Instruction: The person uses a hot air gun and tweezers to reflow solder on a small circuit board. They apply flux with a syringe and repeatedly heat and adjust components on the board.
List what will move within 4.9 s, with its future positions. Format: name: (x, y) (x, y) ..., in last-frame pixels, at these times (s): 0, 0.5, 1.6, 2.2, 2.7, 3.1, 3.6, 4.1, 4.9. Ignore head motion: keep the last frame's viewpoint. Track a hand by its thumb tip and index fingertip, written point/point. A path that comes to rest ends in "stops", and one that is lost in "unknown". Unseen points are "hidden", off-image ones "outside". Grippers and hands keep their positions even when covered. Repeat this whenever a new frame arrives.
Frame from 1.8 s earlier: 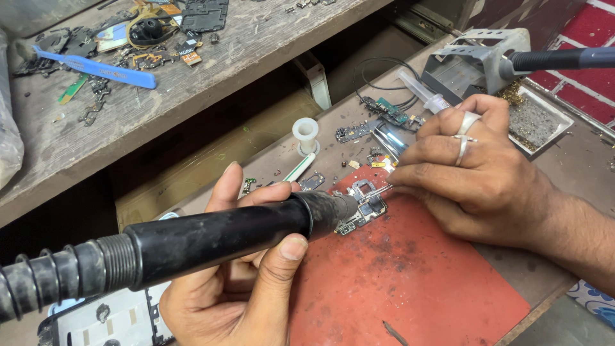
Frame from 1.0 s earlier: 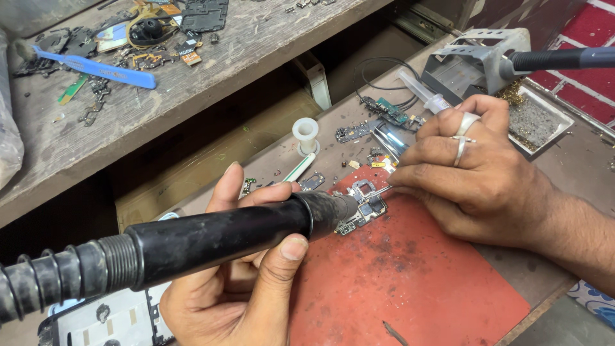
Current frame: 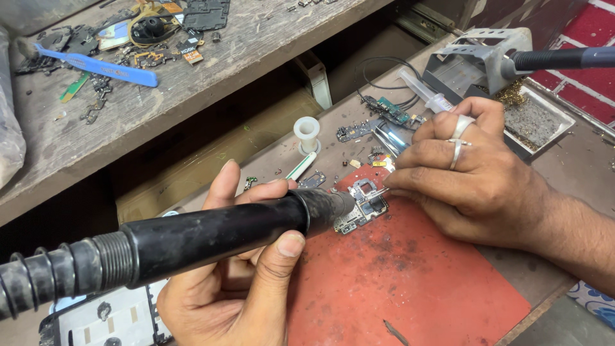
metal tweezers: (381, 192) (381, 192) (382, 192) (382, 190) (382, 191) (382, 186) (383, 188) (384, 189) (390, 182)
right hand: (409, 185)/(394, 186) (411, 184)/(394, 186) (417, 181)/(397, 187) (416, 182)/(397, 187) (421, 180)/(397, 185) (415, 177)/(399, 180) (417, 178)/(400, 182) (411, 180)/(402, 185) (413, 176)/(410, 175)

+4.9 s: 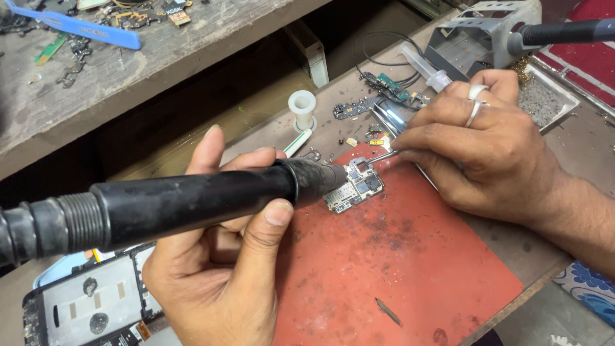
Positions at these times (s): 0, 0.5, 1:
right hand: (408, 151)/(405, 150) (399, 156)/(400, 159) (408, 156)/(400, 162)

